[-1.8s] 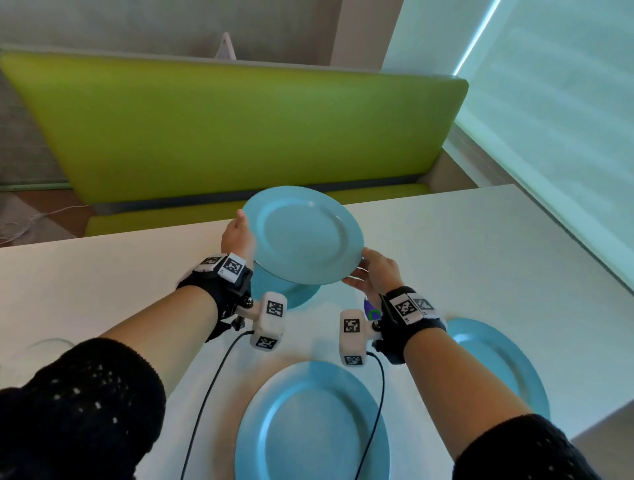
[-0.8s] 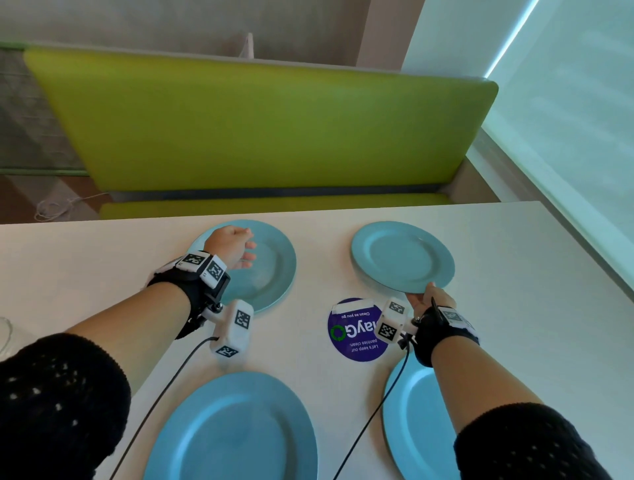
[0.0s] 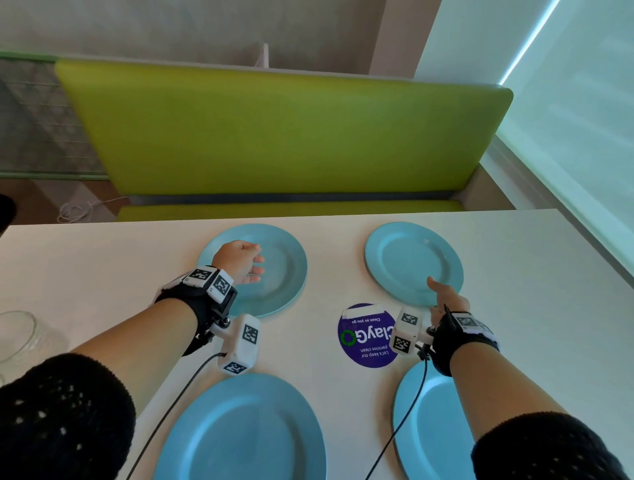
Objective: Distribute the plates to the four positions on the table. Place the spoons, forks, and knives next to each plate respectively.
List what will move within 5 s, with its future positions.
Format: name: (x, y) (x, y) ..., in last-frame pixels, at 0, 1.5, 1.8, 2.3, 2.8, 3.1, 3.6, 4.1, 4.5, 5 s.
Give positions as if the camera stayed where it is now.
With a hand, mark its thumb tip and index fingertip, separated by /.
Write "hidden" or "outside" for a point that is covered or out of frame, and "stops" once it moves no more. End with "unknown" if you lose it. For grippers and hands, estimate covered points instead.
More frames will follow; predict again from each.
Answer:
bunch of gold forks and spoons: hidden outside outside outside outside outside (241, 380) (262, 359) (258, 362) (264, 364)
gold spoon: hidden hidden hidden hidden hidden hidden (347, 466) (342, 444) (336, 447) (335, 465)
left hand: (258, 244)/(260, 248) outside outside outside outside outside (255, 386)/(250, 393) (269, 370)/(272, 359) (262, 374)/(264, 370) (269, 378)/(271, 371)
right hand: (426, 278)/(433, 289) outside outside outside outside outside (346, 454)/(342, 463) (345, 440)/(345, 443) (343, 439)/(341, 440) (344, 412)/(343, 419)

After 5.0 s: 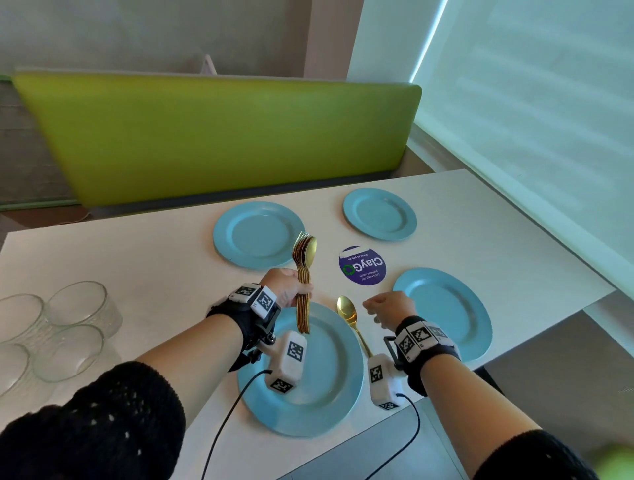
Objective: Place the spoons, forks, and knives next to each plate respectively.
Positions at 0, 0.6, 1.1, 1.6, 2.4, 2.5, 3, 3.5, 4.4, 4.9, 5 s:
bunch of gold forks and spoons: (303, 281) (383, 277) (387, 246) (387, 252) (387, 255) (387, 253) (383, 247) (370, 245) (332, 210) stops
gold spoon: hidden hidden (484, 277) (480, 290) (477, 287) (469, 277) stops
gold spoon: hidden hidden hidden hidden hidden hidden hidden (370, 260) (420, 206) (411, 207) (410, 207)
left hand: (311, 288)/(309, 285) (388, 286)/(391, 281) (393, 254)/(395, 249) (393, 260)/(394, 253) (392, 261)/(393, 256) (393, 261)/(394, 257) (391, 258)/(392, 256) (375, 258)/(379, 255) (337, 215)/(341, 216) (334, 219)/(339, 218) (333, 220)/(338, 218)
right hand: (365, 303)/(364, 309) (391, 272)/(392, 275) (480, 271)/(476, 274) (481, 286)/(475, 291) (474, 268)/(469, 268) (460, 253)/(454, 254) (391, 248)/(384, 248) (378, 249)/(374, 252) (421, 210)/(429, 216) (415, 212)/(421, 216) (414, 211)/(418, 217)

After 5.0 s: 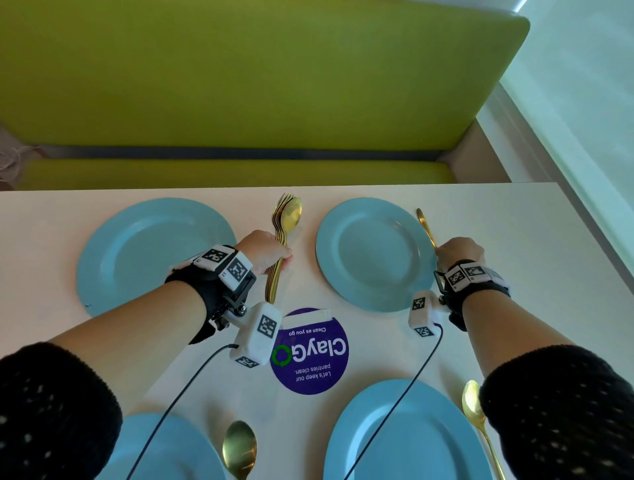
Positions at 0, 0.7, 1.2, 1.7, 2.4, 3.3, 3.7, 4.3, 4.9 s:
bunch of gold forks and spoons: (279, 247) (269, 272) (182, 337) (162, 341) (126, 243) (144, 246) (148, 248) (181, 259) (183, 237)
gold spoon: hidden hidden hidden (158, 369) (249, 260) (246, 256) (238, 259) stops
gold fork: hidden hidden hidden hidden hidden hidden hidden (189, 280) (301, 257)
left hand: (287, 257)/(290, 261) (273, 292)/(277, 287) (179, 362)/(184, 367) (167, 363)/(165, 378) (144, 248)/(140, 257) (152, 251)/(153, 251) (159, 259)/(156, 256) (201, 279)/(192, 270) (200, 225)/(198, 245)
right hand: (439, 254)/(442, 266) (361, 245)/(360, 243) (193, 353)/(192, 335) (174, 355)/(180, 342) (250, 254)/(272, 260) (250, 258)/(264, 253) (242, 232)/(245, 239) (199, 261)/(200, 259) (309, 254)/(315, 261)

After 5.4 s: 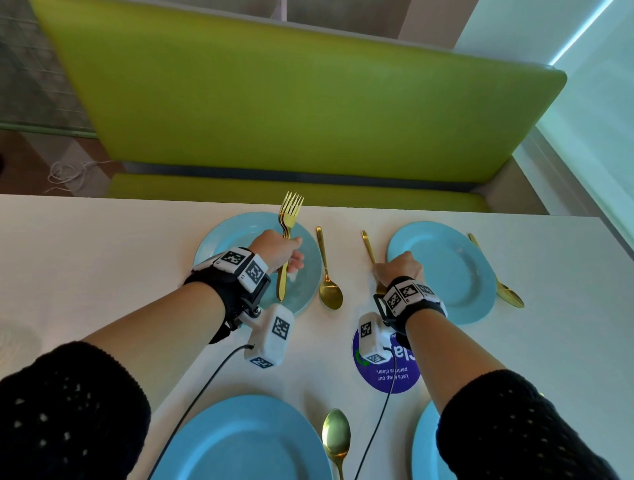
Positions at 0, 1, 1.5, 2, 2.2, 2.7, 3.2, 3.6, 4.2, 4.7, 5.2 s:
bunch of gold forks and spoons: (286, 244) (288, 254) (279, 279) (139, 338) (86, 329) (54, 254) (69, 239) (76, 240) (83, 247) (100, 293) (204, 452)
gold fork: hidden hidden hidden (165, 350) (127, 356) (180, 296) (179, 277) (188, 265) stops
left hand: (300, 237)/(299, 250) (302, 249)/(303, 261) (278, 281)/(282, 283) (152, 368)/(149, 370) (104, 335)/(92, 356) (71, 250)/(59, 263) (82, 237)/(75, 243) (89, 238)/(84, 241) (90, 247)/(89, 248) (114, 294)/(107, 302) (202, 474)/(201, 465)
right hand: (381, 269)/(392, 266) (382, 265)/(404, 263) (311, 278)/(314, 266) (155, 353)/(164, 345) (126, 353)/(135, 348) (189, 294)/(179, 304) (179, 283)/(188, 284) (185, 264)/(205, 264) (182, 261)/(206, 263) (130, 288)/(150, 305) (224, 437)/(209, 460)

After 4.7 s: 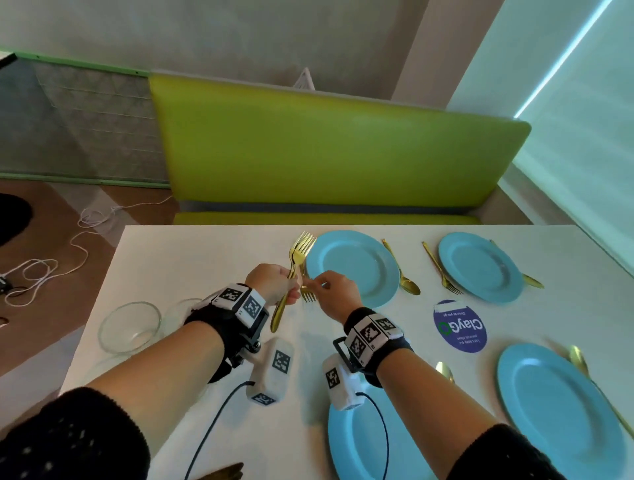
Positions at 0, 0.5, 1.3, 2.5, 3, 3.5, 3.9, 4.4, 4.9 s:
bunch of gold forks and spoons: (290, 280) (400, 368) hidden hidden hidden hidden hidden hidden hidden
gold fork: hidden hidden (454, 390) (470, 407) (446, 441) outside outside (309, 479) outside
left hand: (296, 281)/(299, 284) (403, 382)/(407, 371) (437, 382)/(428, 368) (443, 386)/(440, 380) (418, 405)/(426, 410) (292, 455)/(296, 466) (247, 444)/(248, 459) (236, 445)/(238, 456) (224, 456)/(224, 466)
right hand: (305, 277)/(312, 291) (405, 362)/(405, 373) (501, 422)/(504, 425) (501, 407)/(516, 398) (418, 417)/(416, 426) outside (311, 477)/(317, 472) (318, 461)/(342, 452) (322, 463)/(348, 453)

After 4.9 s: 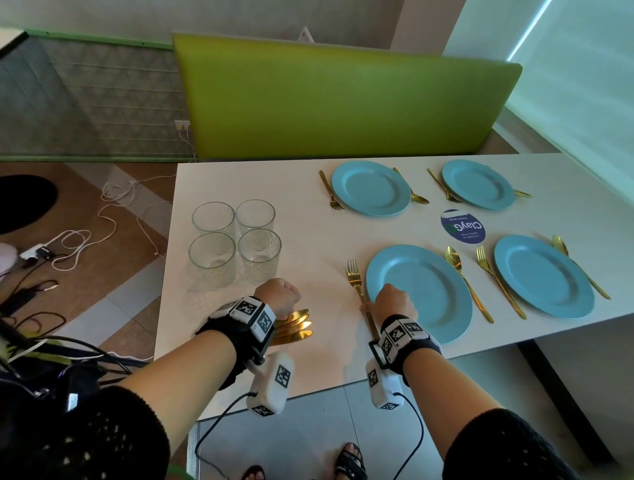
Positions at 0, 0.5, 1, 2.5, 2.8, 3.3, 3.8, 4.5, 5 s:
bunch of gold knives: (280, 330) (263, 333) (259, 325) (300, 271) (301, 272) (301, 277) (352, 279) (470, 253) (464, 235)
gold knife: hidden hidden hidden hidden hidden hidden hidden (482, 263) (487, 277)
left hand: (298, 292)/(299, 296) (236, 341)/(238, 326) (232, 332)/(236, 328) (298, 281)/(302, 284) (300, 279)/(302, 285) (302, 283)/(305, 287) (356, 291)/(353, 298) (461, 275)/(466, 276) (460, 249)/(458, 253)
right hand: (364, 304)/(382, 300) (325, 320)/(342, 309) (320, 341)/(331, 335) (345, 302)/(349, 304) (347, 299)/(349, 300) (351, 295)/(353, 297) (379, 282)/(384, 305) (476, 267)/(482, 273) (486, 282)/(487, 286)

